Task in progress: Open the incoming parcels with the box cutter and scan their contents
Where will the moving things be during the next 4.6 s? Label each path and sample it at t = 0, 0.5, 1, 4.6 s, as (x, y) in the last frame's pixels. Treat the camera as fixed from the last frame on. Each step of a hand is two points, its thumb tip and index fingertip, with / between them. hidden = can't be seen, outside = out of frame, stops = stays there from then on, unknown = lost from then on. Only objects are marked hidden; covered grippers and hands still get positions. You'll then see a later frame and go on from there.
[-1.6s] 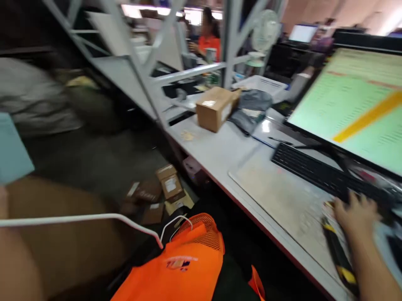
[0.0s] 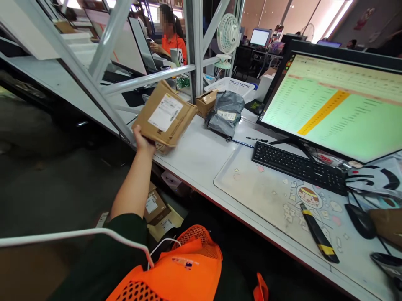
small taped cardboard box: (165, 115) (169, 117) (173, 118) (183, 123)
brown Sbeauty cardboard box: (155, 206) (155, 206) (155, 206) (145, 222)

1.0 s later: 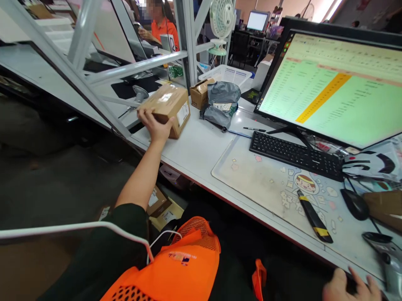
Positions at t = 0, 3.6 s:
small taped cardboard box: (167, 109) (178, 113)
brown Sbeauty cardboard box: (157, 201) (147, 214)
left hand: (173, 120)/(155, 108) (132, 220)/(138, 221)

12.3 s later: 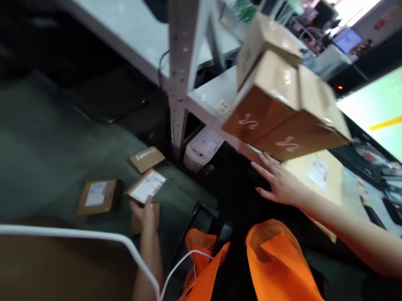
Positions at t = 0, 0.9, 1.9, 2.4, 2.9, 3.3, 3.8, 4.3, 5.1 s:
yellow padded mailer: (317, 177) (317, 177) (382, 129) (393, 195) (390, 188) (343, 187) (304, 182) (306, 188) (327, 191)
right hand: (256, 185)/(250, 161) outside outside outside outside outside outside (370, 178)/(370, 173) (367, 216)/(364, 213)

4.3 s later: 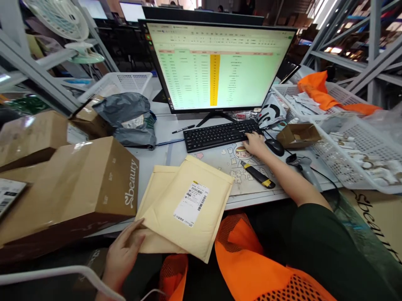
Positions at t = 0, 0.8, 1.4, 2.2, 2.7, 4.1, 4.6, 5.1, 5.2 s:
yellow padded mailer: (190, 207) (195, 203) (206, 176) (198, 177) (205, 196) (201, 207) (214, 206) (214, 187) (231, 188)
black and yellow box cutter: (258, 176) (253, 172) (245, 174) (263, 161) (272, 166) stops
flat white Sbeauty packet: hidden hidden hidden hidden hidden hidden hidden (219, 155) (208, 168)
left hand: (142, 229)/(142, 222) (172, 187)/(169, 194) (205, 168)/(195, 171) (205, 157)/(195, 160) (232, 171)/(216, 178) (222, 169)/(214, 171) (243, 170)/(234, 175) (221, 161)/(204, 154) (219, 170)/(201, 161)
right hand: (244, 141)/(245, 134) (254, 177)/(258, 172) (253, 182)/(243, 166) (265, 165)/(265, 158) (223, 186)/(220, 170) (216, 204)/(223, 203) (255, 159)/(251, 165) (278, 165)/(265, 166) (294, 164)/(278, 169)

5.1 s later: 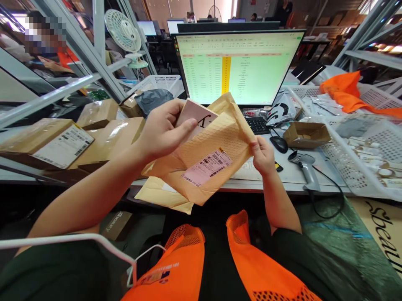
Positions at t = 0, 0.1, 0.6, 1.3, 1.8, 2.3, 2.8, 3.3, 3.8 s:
yellow padded mailer: (204, 159) (217, 161) (221, 164) (212, 181) (224, 176) (226, 183) (217, 175) (211, 174) (209, 172)
flat white Sbeauty packet: (197, 120) (190, 130) hidden hidden (204, 152) (202, 161) (200, 163) (209, 156) (216, 147)
left hand: (195, 121)/(189, 120) (195, 129)/(188, 126) (192, 150)/(184, 153) (214, 146)/(218, 146) (202, 174)/(208, 161) (202, 186)/(203, 185) (184, 189)/(176, 191) (199, 149)/(195, 139) (212, 142)/(208, 146)
right hand: (252, 141)/(249, 147) (260, 137)/(257, 148) (248, 147)/(256, 156) (213, 169)/(207, 163) (203, 175)/(202, 173) (202, 201)/(209, 192) (224, 183)/(240, 186) (225, 173)/(238, 177) (231, 162)/(246, 171)

